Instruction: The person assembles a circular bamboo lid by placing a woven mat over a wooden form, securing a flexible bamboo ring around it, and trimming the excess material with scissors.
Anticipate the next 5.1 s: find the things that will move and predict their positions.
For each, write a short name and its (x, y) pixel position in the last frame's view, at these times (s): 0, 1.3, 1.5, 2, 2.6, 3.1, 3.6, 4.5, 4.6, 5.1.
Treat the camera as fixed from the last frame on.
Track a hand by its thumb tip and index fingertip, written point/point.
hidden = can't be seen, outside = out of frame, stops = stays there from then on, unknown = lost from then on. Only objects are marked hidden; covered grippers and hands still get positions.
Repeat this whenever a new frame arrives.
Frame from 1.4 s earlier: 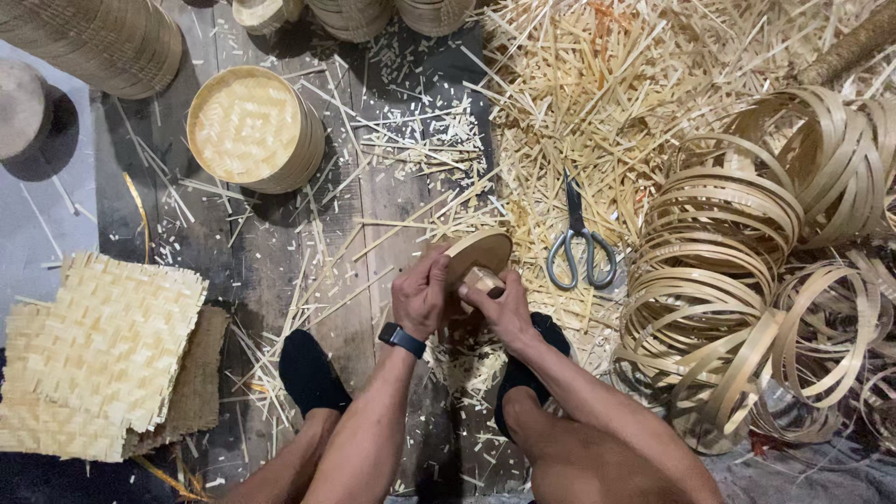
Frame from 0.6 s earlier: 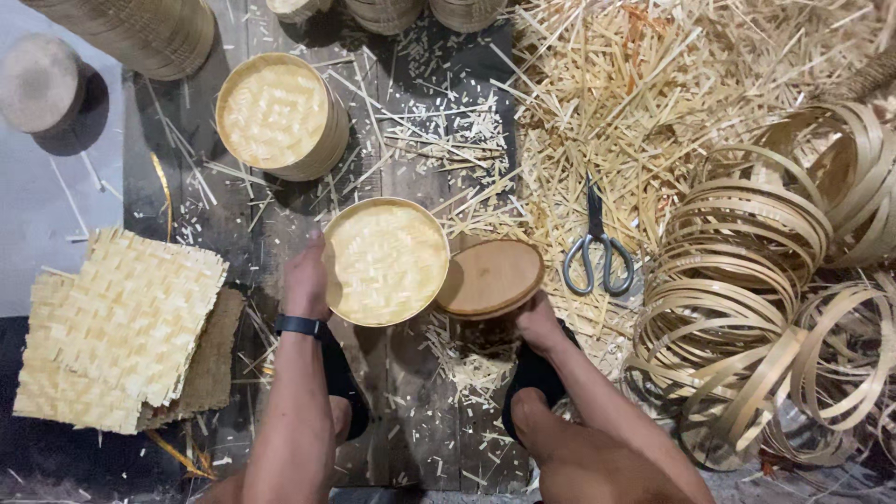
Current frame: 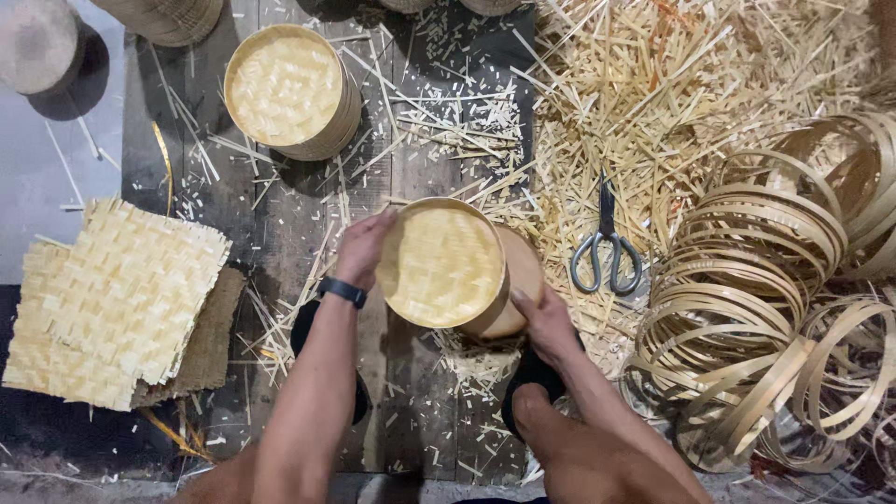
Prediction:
round woven bamboo lid: (441, 263) (258, 90) (262, 87) stops
round wooden form with handle: (504, 284) (468, 280) (468, 280) (468, 280) (468, 280) hidden hidden hidden hidden hidden
woven bamboo mat: (140, 290) (140, 290) (140, 290) (140, 290) (175, 245) (467, 276) (469, 270) (474, 267) stops
left hand: (391, 213)/(395, 215) (286, 154)/(295, 139) (288, 159)/(299, 143) (280, 205)/(238, 166) (197, 262)/(195, 270) (483, 335)/(475, 302) (421, 280)/(406, 276) (480, 325)/(481, 336) (469, 325)/(468, 322) (466, 318)/(470, 319)
right hand: (516, 291)/(519, 281) (540, 306)/(527, 306) (539, 306)/(527, 306) (538, 304)/(527, 304) (537, 303)/(524, 303) (524, 289)/(531, 286) (522, 281)/(528, 276) (524, 277)/(531, 269) (522, 274)/(533, 264) (803, 325)/(833, 331)

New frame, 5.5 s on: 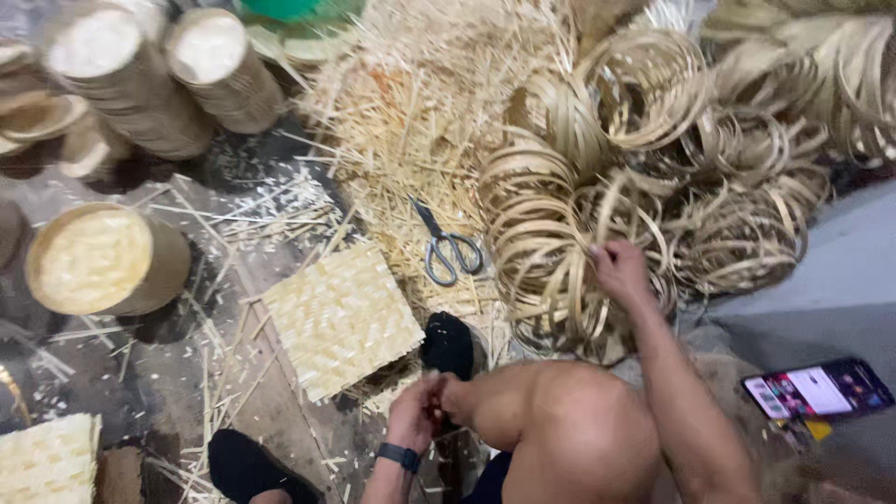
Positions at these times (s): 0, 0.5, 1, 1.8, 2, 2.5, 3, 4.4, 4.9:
flexible bamboo ring: (626, 228) (651, 209) (619, 216) (332, 372) (365, 392) (331, 362) (284, 316) (337, 306) (337, 306)
left hand: (431, 374)/(437, 379) (430, 357)/(434, 361) (363, 285)/(381, 282) (311, 420)/(294, 405) (256, 382)/(265, 361) (207, 349)/(284, 388) (155, 355)/(174, 347) (280, 328)/(278, 329) (282, 327)/(274, 329)
right hand: (592, 247)/(596, 258) (619, 256)/(612, 250) (595, 264)/(574, 274) (332, 311)/(317, 282) (296, 362)/(280, 345) (299, 365)/(295, 356) (300, 248)/(301, 265) (369, 277)/(370, 263) (374, 281)/(377, 271)

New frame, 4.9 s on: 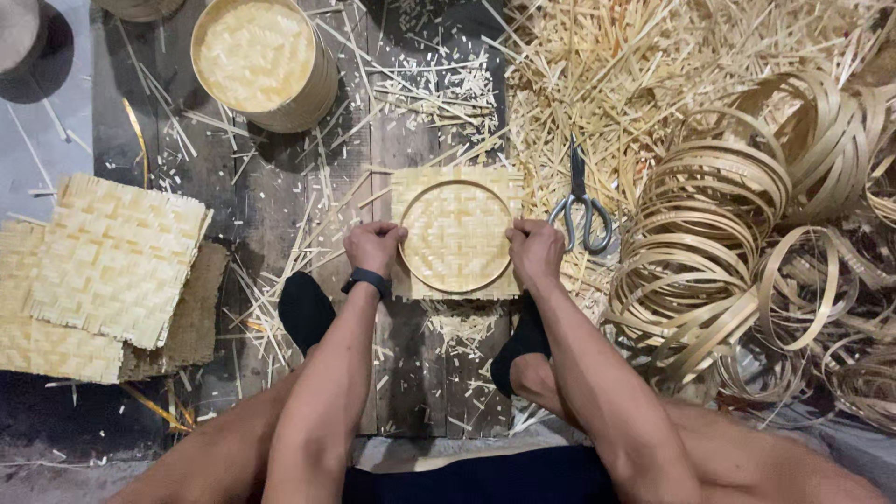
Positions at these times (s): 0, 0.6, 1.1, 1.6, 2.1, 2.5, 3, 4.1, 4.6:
woven bamboo mat: (456, 234) (456, 234) (456, 234) (474, 217) (503, 232) (504, 224) (488, 239) (473, 236) (450, 236)
flexible bamboo ring: (456, 235) (458, 234) (459, 234) (472, 236) (490, 246) (494, 240) (485, 242) (470, 238) (451, 239)
left hand: (401, 229)/(391, 227) (403, 230)/(396, 227) (407, 232)/(398, 229) (459, 206)/(461, 184) (489, 188)/(490, 185) (491, 186)/(490, 185) (490, 180)/(487, 185) (491, 206)/(469, 175) (442, 287)/(441, 272)
right hand: (511, 232)/(517, 224) (515, 228)/(520, 220) (513, 227)/(520, 221) (446, 302)/(460, 240) (455, 294)/(457, 248) (462, 286)/(462, 247) (504, 186)/(502, 188) (539, 157)/(545, 167) (584, 237)/(597, 237)

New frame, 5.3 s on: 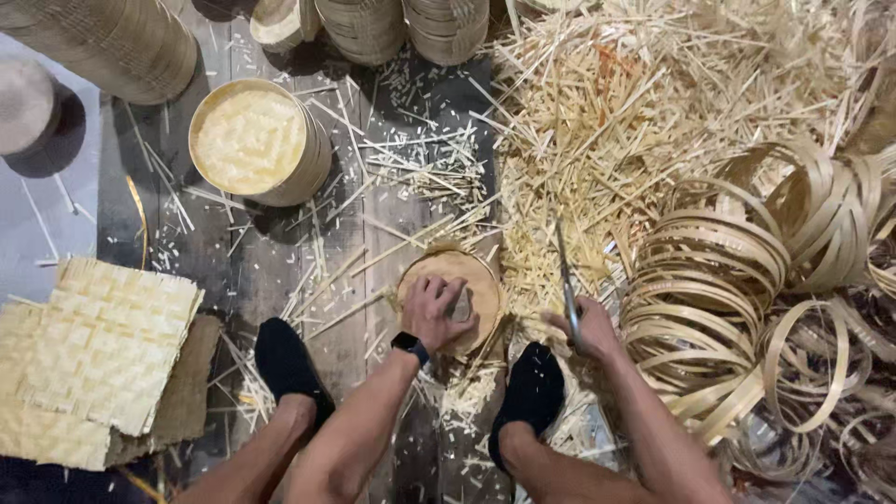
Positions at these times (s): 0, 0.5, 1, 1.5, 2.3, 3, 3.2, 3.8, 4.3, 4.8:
round wooden form with handle: (451, 298) (462, 296) (457, 304) (454, 303) (458, 311) (455, 310) (451, 309) (453, 318) (451, 310) (457, 315)
woven bamboo mat: (448, 298) (460, 296) (454, 303) (453, 303) (457, 311) (453, 310) (451, 309) (454, 315) (451, 308) (457, 314)
flexible bamboo ring: (451, 300) (462, 297) (457, 305) (454, 305) (458, 311) (455, 310) (451, 309) (453, 318) (451, 310) (457, 315)
large metal scissors: (568, 291) (531, 283) (532, 285) (534, 285) (531, 286) (515, 281) (525, 285) (526, 288) (519, 281) (514, 284)
left hand: (475, 313)/(462, 278) (482, 306)/(459, 269) (471, 324)/(468, 284) (476, 322)/(442, 270) (467, 333)/(462, 278) (482, 320)/(468, 282) (474, 327)/(472, 292) (463, 349)/(480, 320) (474, 327)/(455, 281) (463, 343)/(479, 301)
right hand: (551, 311)/(568, 315) (551, 308)/(563, 285) (546, 297)/(562, 287) (552, 298)/(566, 288) (547, 298)/(561, 294) (530, 298)/(557, 286) (544, 297)/(557, 283) (547, 303)/(563, 292) (537, 304)/(554, 285) (535, 297)/(554, 289)

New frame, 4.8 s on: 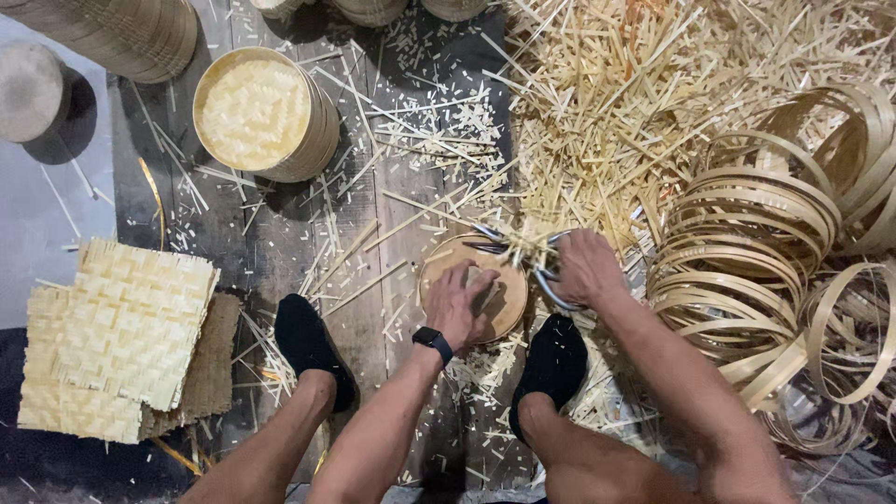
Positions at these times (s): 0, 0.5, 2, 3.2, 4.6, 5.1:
round wooden form with handle: (473, 288) (468, 285) (477, 289) (500, 295) (544, 324) (451, 334)
woven bamboo mat: (473, 287) (467, 288) hidden (478, 274) (424, 264) (398, 252)
flexible bamboo ring: (473, 288) (467, 288) (474, 292) (478, 274) (424, 264) (398, 252)
large metal scissors: (532, 255) (533, 263) (601, 233) stops
left hand: (480, 316)/(495, 274) (471, 317)/(489, 288) (435, 274)/(429, 274) (442, 301)/(440, 286) (369, 233)/(371, 226) (326, 225)/(356, 225)
right hand: (554, 267)/(575, 259) (552, 270)/(570, 248) (523, 291)/(523, 289) (519, 297)/(539, 272) (548, 309)/(532, 283) (565, 300)/(539, 293)

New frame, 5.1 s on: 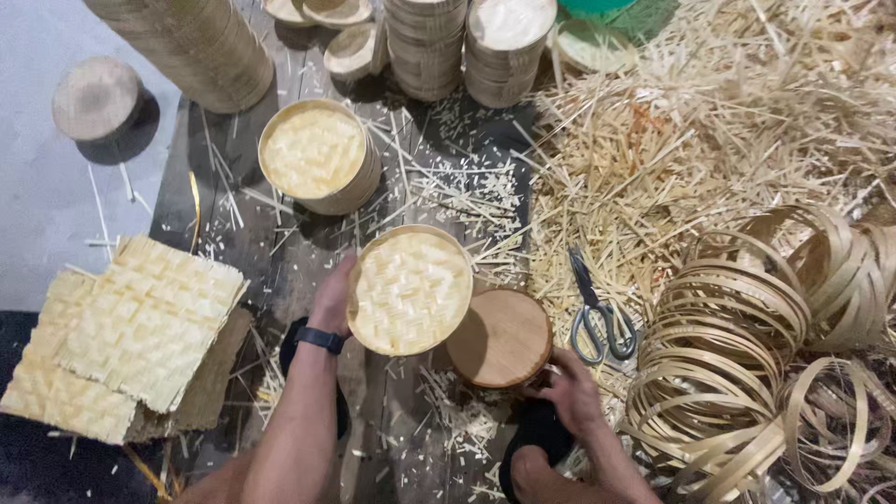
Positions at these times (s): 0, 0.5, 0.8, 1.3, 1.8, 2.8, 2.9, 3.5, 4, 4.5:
round wooden form with handle: (498, 337) (463, 318) stops
woven bamboo mat: (410, 290) (454, 309) (451, 314) (452, 315) (452, 321) (452, 282) (413, 217) (308, 130) stops
flexible bamboo ring: (410, 290) (454, 309) (451, 314) (452, 315) (452, 321) (452, 282) (413, 217) (308, 130) stops
woven bamboo mat: (151, 319) (151, 319) (151, 319) (151, 319) (151, 319) (151, 319) (151, 319) (151, 319) (151, 319) (150, 292)
left hand: (352, 255)/(378, 259) (409, 258)/(421, 267) (424, 260)/(418, 263) (410, 327)/(381, 323) (404, 321)/(400, 316) (419, 333)/(436, 318) (377, 270)/(379, 261) (319, 188)/(327, 177) (312, 200)/(286, 164) (179, 297)/(178, 300)
right hand: (562, 353)/(537, 345) (513, 347)/(510, 334) (520, 362)/(522, 356) (522, 363)/(523, 360) (503, 331)/(509, 323) (517, 365)/(520, 361) stops

